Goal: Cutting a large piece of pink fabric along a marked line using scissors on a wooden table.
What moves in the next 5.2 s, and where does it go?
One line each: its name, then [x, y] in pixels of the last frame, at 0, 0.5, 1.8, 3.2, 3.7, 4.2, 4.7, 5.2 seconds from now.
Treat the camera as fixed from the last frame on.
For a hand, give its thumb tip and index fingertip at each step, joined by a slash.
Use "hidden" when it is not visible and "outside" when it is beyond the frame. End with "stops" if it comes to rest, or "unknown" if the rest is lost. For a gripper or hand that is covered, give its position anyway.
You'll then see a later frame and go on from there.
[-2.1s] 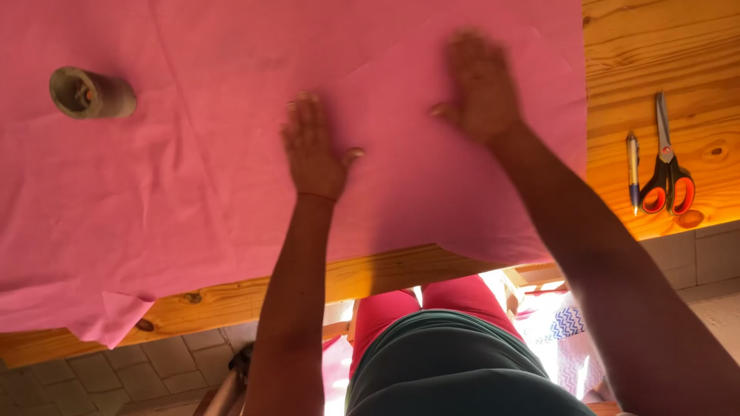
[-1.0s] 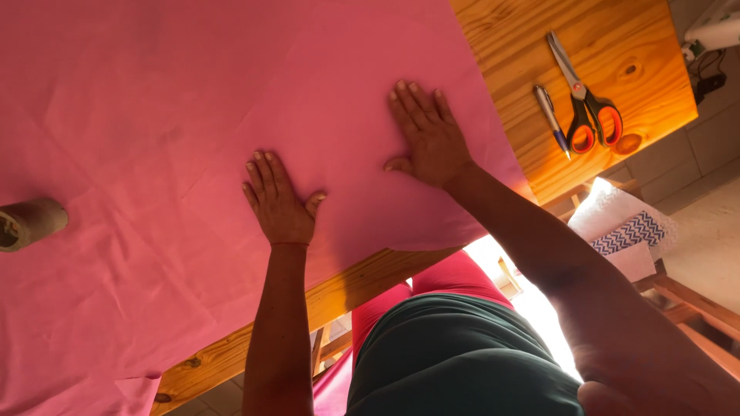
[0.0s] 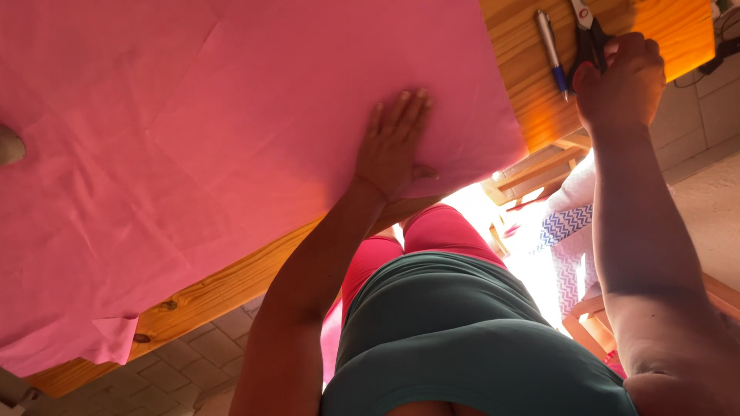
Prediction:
scissors with black and red handles: [587, 25] [593, 48] [425, 226] [430, 157] [419, 180] [431, 156] [421, 174] [360, 237]
left hand: [434, 172]/[428, 103] [435, 198]/[433, 145] [341, 255]/[324, 206] [399, 213]/[386, 201] [403, 208]/[386, 199] [407, 206]/[386, 200] [347, 238]/[340, 224] [245, 271]/[240, 262]
right hand: [593, 69]/[608, 53] [598, 59]/[603, 60] [451, 261]/[455, 250] [469, 162]/[467, 154] [450, 191]/[457, 185] [469, 164]/[470, 158] [463, 181]/[459, 170] [397, 248]/[395, 246]

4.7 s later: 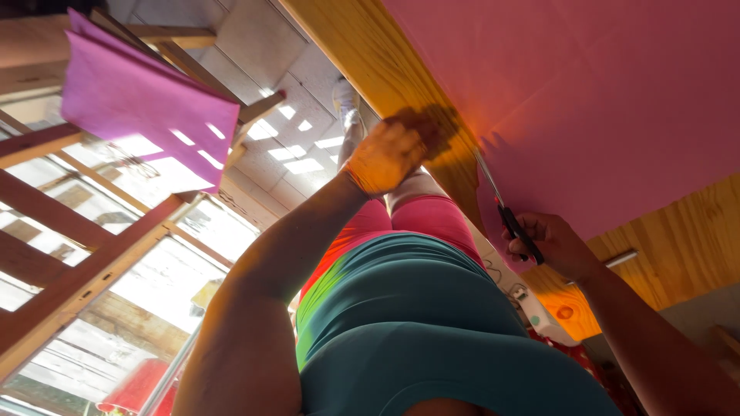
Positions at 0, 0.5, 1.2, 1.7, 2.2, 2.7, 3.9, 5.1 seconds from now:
scissors with black and red handles: [502, 207] [429, 165] [328, 95] [336, 117] [347, 116] [339, 93] [341, 97] [357, 88]
left hand: [432, 152]/[438, 136] outside [354, 24]/[360, 11] [335, 36]/[361, 20] [334, 40]/[367, 22] [342, 33]/[366, 16] [352, 6]/[375, 16] [352, 25]/[377, 29]
right hand: [506, 247]/[510, 239] [427, 209]/[426, 204] [292, 105]/[296, 106] [288, 138]/[310, 138] [316, 129]/[312, 128] [346, 133]/[297, 111] [308, 119]/[306, 114] [322, 112]/[326, 109]

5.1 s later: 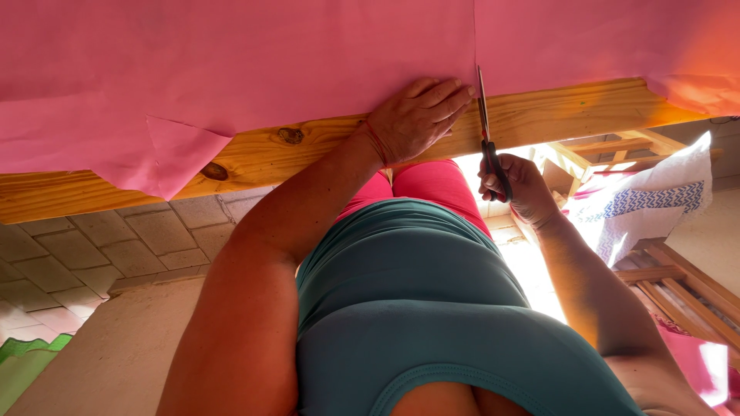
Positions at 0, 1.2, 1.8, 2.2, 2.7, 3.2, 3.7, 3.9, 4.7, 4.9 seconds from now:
scissors with black and red handles: [487, 140] [486, 126] [485, 115] [485, 112] [486, 99] [486, 88] [485, 77] [486, 76] [488, 49] [489, 47]
right hand: [483, 179]/[482, 174] [477, 163]/[486, 167] [477, 154]/[481, 160] [477, 150]/[487, 160] [477, 138]/[484, 148] [477, 128]/[480, 138] [478, 117]/[476, 127] [478, 115]/[478, 125] [480, 88]/[479, 103] [482, 88]/[484, 103]

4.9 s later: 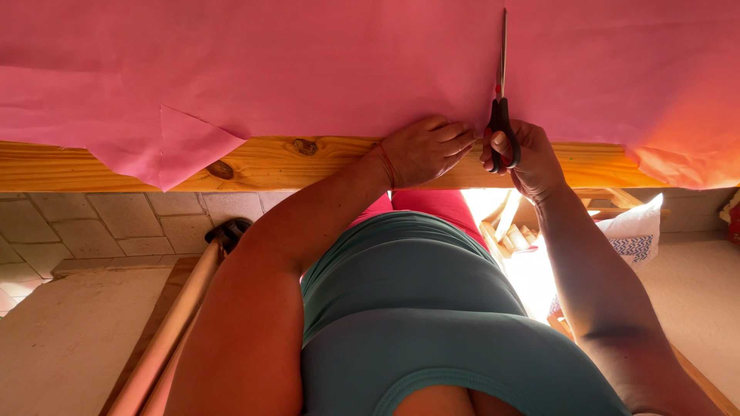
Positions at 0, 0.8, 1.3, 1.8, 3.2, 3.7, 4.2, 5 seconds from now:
scissors with black and red handles: [499, 95] [504, 68] [505, 56] [506, 50] [514, 13] [513, 5] [509, 22] [499, 24]
left hand: [464, 149]/[473, 144] [465, 148]/[474, 144] [465, 149]/[474, 143] [464, 150]/[472, 144] [464, 150]/[471, 145] [464, 151]/[468, 144] outside outside
right hand: [489, 130]/[487, 143] [494, 104]/[489, 116] [493, 92]/[486, 106] [496, 87]/[488, 101] [505, 46]/[493, 70] [504, 40]/[491, 64] [503, 66]/[493, 80] [489, 63]/[486, 82]

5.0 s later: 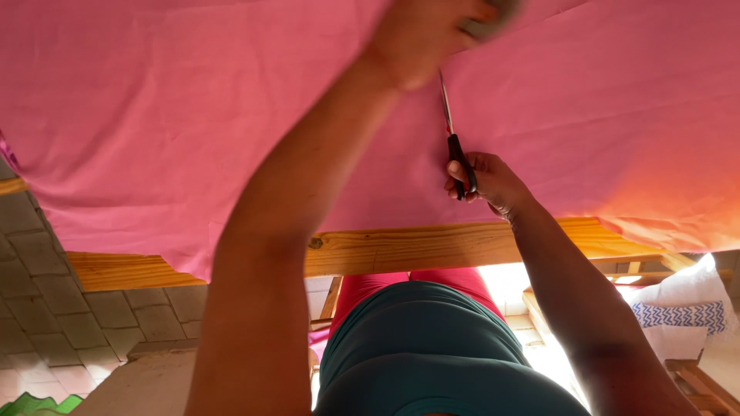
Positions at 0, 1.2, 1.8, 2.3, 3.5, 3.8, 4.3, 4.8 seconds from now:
scissors with black and red handles: [452, 135] [458, 124] [458, 121] [457, 112] [461, 111] [458, 107] [460, 102] [460, 98]
gray cylindrical stone cup: [490, 15] [549, 71] stops
left hand: [503, 48]/[524, 41] [441, 256]/[446, 190] stops
right hand: [448, 164]/[453, 175] [455, 149]/[452, 162] [454, 147]/[454, 160] [455, 137]/[454, 152] [459, 136]/[458, 151] [458, 132]/[455, 149] [458, 128]/[456, 145] [459, 124]/[457, 141]

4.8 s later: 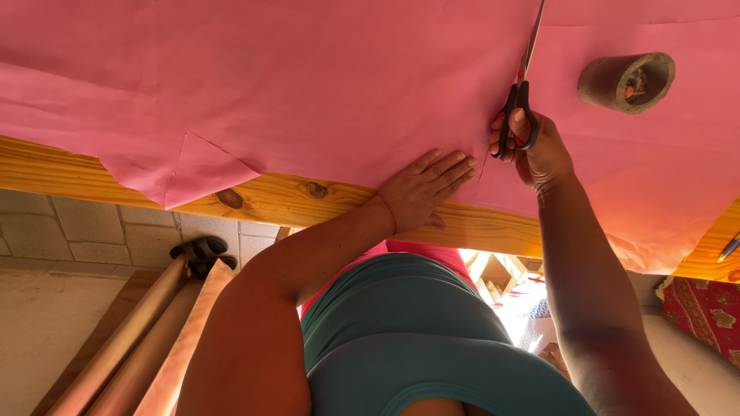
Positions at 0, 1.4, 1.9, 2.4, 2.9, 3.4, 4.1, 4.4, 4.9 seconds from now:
scissors with black and red handles: [521, 79] [496, 243] [491, 266] [520, 262] [531, 242] [545, 224] [546, 223] [543, 224] [526, 235]
left hand: [442, 229]/[472, 172] [437, 225]/[474, 168] [446, 212]/[487, 185] [513, 220]/[570, 200] [555, 195]/[598, 211] [554, 203]/[598, 212] [554, 207]/[589, 212] [550, 207]/[587, 214] [545, 202]/[586, 212]
right hand: [514, 106]/[496, 123] [482, 273]/[479, 273] [476, 303]/[475, 301] [501, 274]/[487, 273] [508, 237]/[492, 245] [532, 219]/[502, 211] [529, 212]/[505, 211] [524, 213]/[503, 213] [515, 242]/[484, 228]

